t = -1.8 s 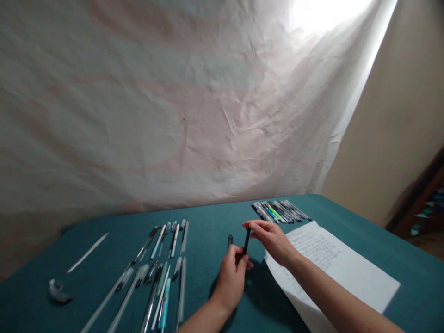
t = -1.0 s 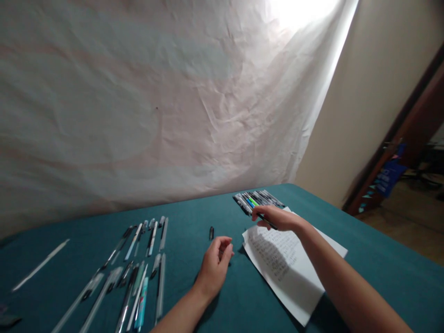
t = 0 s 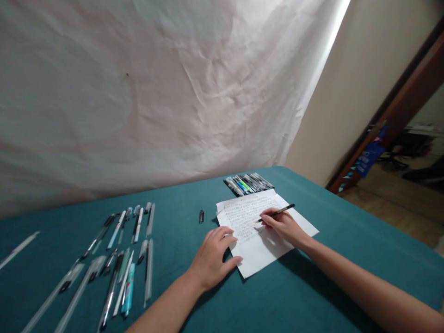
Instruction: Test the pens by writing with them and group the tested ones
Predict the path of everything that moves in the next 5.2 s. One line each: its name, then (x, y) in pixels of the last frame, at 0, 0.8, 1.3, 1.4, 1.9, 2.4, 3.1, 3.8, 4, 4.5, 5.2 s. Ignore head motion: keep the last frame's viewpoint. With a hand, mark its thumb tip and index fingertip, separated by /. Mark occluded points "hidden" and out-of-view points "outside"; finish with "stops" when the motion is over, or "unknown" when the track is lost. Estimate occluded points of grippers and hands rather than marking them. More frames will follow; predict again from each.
black pen with gold tip: (276, 213) (287, 219) (287, 219) (287, 219) (286, 220) (290, 217) (307, 213) (303, 207) (257, 220) (200, 217) (219, 227)
left hand: (240, 260)/(241, 243) (241, 262)/(240, 243) (241, 262)/(240, 242) (241, 262)/(240, 242) (241, 262)/(240, 242) (241, 262)/(239, 243) (240, 263)/(238, 243) (237, 257)/(237, 244) (232, 247)/(232, 244) (229, 246)/(230, 246) (212, 223)/(210, 215)
right hand: (263, 216)/(261, 219) (272, 222)/(275, 227) (272, 222)/(276, 227) (273, 221)/(276, 227) (273, 222)/(276, 227) (276, 218)/(278, 224) (298, 211)/(299, 203) (291, 204)/(292, 198) (243, 212)/(240, 206) (197, 227)/(190, 215) (212, 238)/(202, 222)

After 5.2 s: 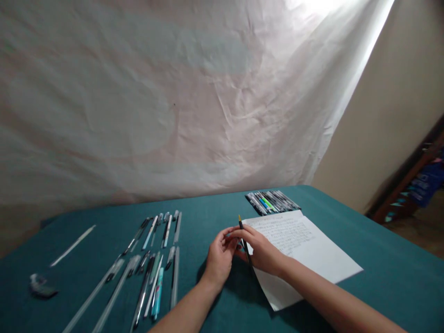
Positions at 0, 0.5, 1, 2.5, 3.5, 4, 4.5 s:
black pen with gold tip: (246, 242) (257, 265) (252, 260) (244, 253) hidden hidden hidden
left hand: (238, 238)/(236, 229) (221, 231)/(219, 231) (225, 232)/(224, 233) (221, 232)/(217, 232) (221, 234)/(220, 233) (210, 239)/(214, 242) (207, 239)/(211, 241)
right hand: (237, 253)/(229, 235) (245, 255)/(238, 255) (241, 256)/(236, 253) (244, 253)/(245, 256) (240, 203)/(239, 203) (171, 220)/(169, 219) (172, 225)/(169, 225)

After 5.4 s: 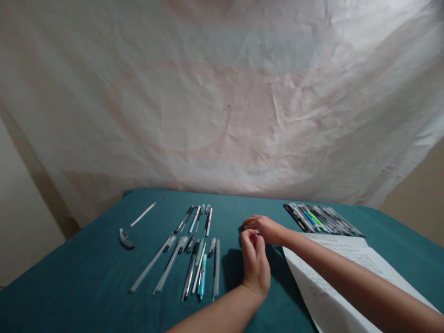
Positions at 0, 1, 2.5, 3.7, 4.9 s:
frosted clear pen: (251, 230) (266, 239) (254, 231) (246, 230) (247, 231)
thin black ink refill: hidden hidden (287, 239) (252, 231) hidden
left hand: (258, 236)/(258, 234) (257, 236)/(251, 230) (250, 228)/(253, 230) (242, 227)/(245, 229) (241, 227)/(244, 230)
right hand: (250, 237)/(244, 236) (272, 251)/(268, 241) (308, 249)/(299, 254) (259, 243)/(255, 242) (271, 238)/(268, 235)

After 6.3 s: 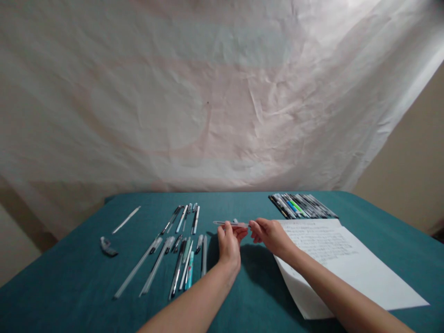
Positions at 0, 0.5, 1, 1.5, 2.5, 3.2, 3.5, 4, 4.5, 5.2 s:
frosted clear pen: (232, 224) (232, 224) (233, 224) (233, 224) (260, 223) (357, 250) (364, 254) stops
left hand: (228, 220)/(232, 224) (228, 220)/(232, 224) (229, 220)/(233, 224) (230, 220)/(233, 224) (257, 225)/(260, 223) (297, 288)/(294, 265) (298, 293)/(292, 266) stops
right hand: (251, 224)/(253, 235) (251, 227)/(252, 231) (253, 227)/(255, 231) (253, 225)/(256, 234) (256, 221)/(246, 218) (334, 246)/(332, 248) (339, 252)/(344, 261) (340, 254)/(345, 261) stops

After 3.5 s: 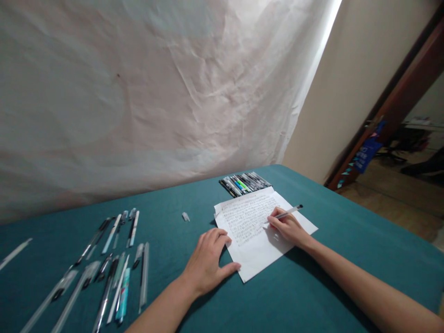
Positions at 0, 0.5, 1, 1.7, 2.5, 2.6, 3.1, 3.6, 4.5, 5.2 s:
frosted clear pen: (284, 214) (285, 215) (285, 214) (284, 215) (287, 211) (279, 213) (187, 217) (196, 213) (232, 240) (222, 236)
clear pen cap: (185, 216) (185, 216) (185, 216) (185, 216) (185, 216) (185, 216) (186, 216) (190, 213) (202, 225) (206, 226)
left hand: (238, 268)/(234, 245) (238, 268)/(234, 245) (238, 268)/(235, 245) (238, 267)/(234, 245) (239, 269)/(233, 246) (238, 266)/(233, 247) (229, 256)/(228, 246) (219, 242)/(224, 234) (194, 220)/(193, 219) (195, 221)/(195, 222)
right hand: (269, 218)/(273, 224) (270, 219)/(273, 224) (271, 220)/(274, 225) (271, 220)/(275, 225) (271, 213)/(272, 219) (262, 211)/(257, 214) (183, 225)/(176, 213) (182, 219)/(185, 209) (215, 236)/(206, 231) (212, 238)/(207, 236)

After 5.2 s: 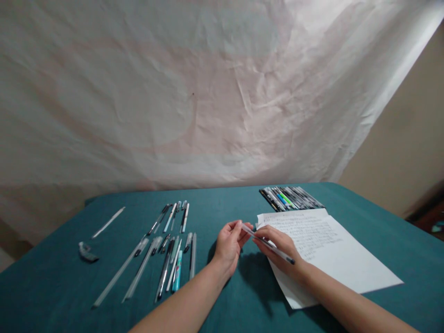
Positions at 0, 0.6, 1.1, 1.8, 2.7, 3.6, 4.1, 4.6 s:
frosted clear pen: (269, 245) (268, 249) (267, 249) (256, 221) (316, 199) hidden hidden hidden
clear pen cap: (246, 229) (247, 231) (247, 232) (239, 218) hidden hidden hidden hidden
frosted clear pen: (193, 258) (193, 258) (193, 258) (193, 258) (193, 258) (193, 258) (192, 274) hidden
clear pen cap with black plug: (188, 241) (188, 241) (188, 241) (188, 241) (188, 241) (189, 248) (190, 251) hidden
left hand: (242, 222)/(241, 223) (242, 223)/(241, 225) (243, 224)/(241, 225) (233, 222)/(228, 219) (240, 225)/(231, 222) (282, 291)/(285, 276) (280, 287)/(285, 274) (243, 236)/(242, 226)
right hand: (259, 243)/(254, 241) (257, 246)/(251, 242) (256, 246)/(250, 241) (271, 224)/(263, 219) (320, 197)/(321, 200) (189, 255)/(177, 258) (188, 258)/(185, 257) (229, 243)/(226, 243)

